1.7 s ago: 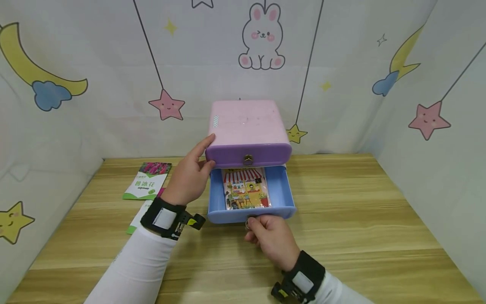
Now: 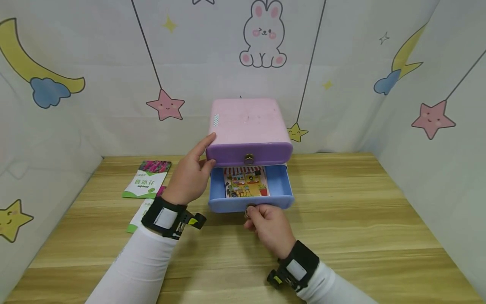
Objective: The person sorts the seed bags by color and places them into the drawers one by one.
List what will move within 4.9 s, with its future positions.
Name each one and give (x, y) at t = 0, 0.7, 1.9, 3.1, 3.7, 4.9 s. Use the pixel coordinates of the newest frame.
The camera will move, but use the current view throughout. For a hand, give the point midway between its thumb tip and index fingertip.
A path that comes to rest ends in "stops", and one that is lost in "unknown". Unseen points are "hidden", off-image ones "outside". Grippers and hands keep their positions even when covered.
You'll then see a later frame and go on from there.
blue plastic drawer: (251, 191) (250, 189) (249, 184) (249, 179) (249, 177) (249, 174)
right hand: (244, 211) (242, 208) (241, 200) (242, 191) (242, 188) (241, 183)

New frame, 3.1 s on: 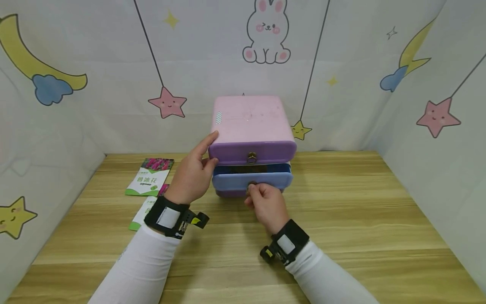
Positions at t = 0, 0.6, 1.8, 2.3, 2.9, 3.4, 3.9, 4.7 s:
left hand: (215, 146) (215, 147) (215, 147) (215, 147) (215, 146) (216, 145) (218, 142) (225, 140)
right hand: (245, 190) (244, 187) (244, 182) (244, 181) (244, 182) (251, 183) (252, 170) (249, 166)

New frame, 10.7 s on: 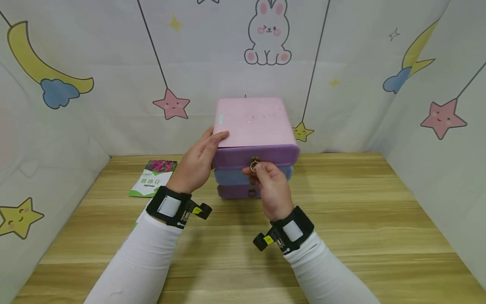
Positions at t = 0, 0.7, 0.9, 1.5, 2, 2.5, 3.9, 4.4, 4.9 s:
purple drawer with ring pull: (255, 156) (255, 156) (255, 158) (254, 162) (255, 164) (255, 166) (255, 171) stops
right hand: (249, 167) (249, 168) (249, 169) (249, 174) (249, 177) (250, 182) (252, 195) (252, 198) (252, 201)

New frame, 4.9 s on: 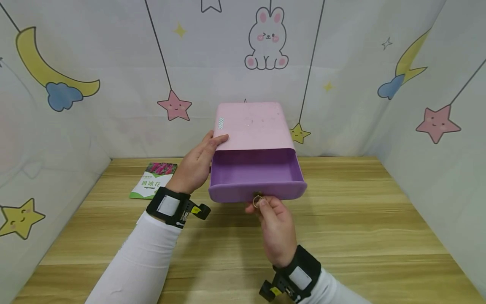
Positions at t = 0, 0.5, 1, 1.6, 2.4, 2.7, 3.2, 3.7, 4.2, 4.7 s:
left hand: (218, 139) (218, 139) (218, 139) (218, 138) (218, 137) (215, 138) (202, 143) (190, 154) (176, 165) (164, 183)
right hand: (253, 202) (253, 206) (252, 210) (253, 211) (258, 211) (258, 222) (275, 225) (291, 202) (304, 191) (311, 188)

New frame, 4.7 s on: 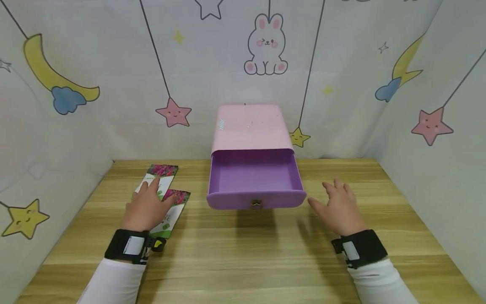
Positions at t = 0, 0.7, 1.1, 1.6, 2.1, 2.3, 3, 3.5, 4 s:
white and green seed bag with pink flowers: (169, 214) (169, 214) (169, 214) (169, 214) (169, 216) (168, 217) (170, 218) (165, 200) (159, 169)
left hand: (165, 186) (166, 204) (164, 207) (162, 209) (159, 209) (159, 207) (163, 200) (160, 183) (149, 163)
right hand: (311, 190) (311, 191) (310, 192) (311, 191) (313, 189) (313, 188) (313, 188) (315, 180) (317, 171)

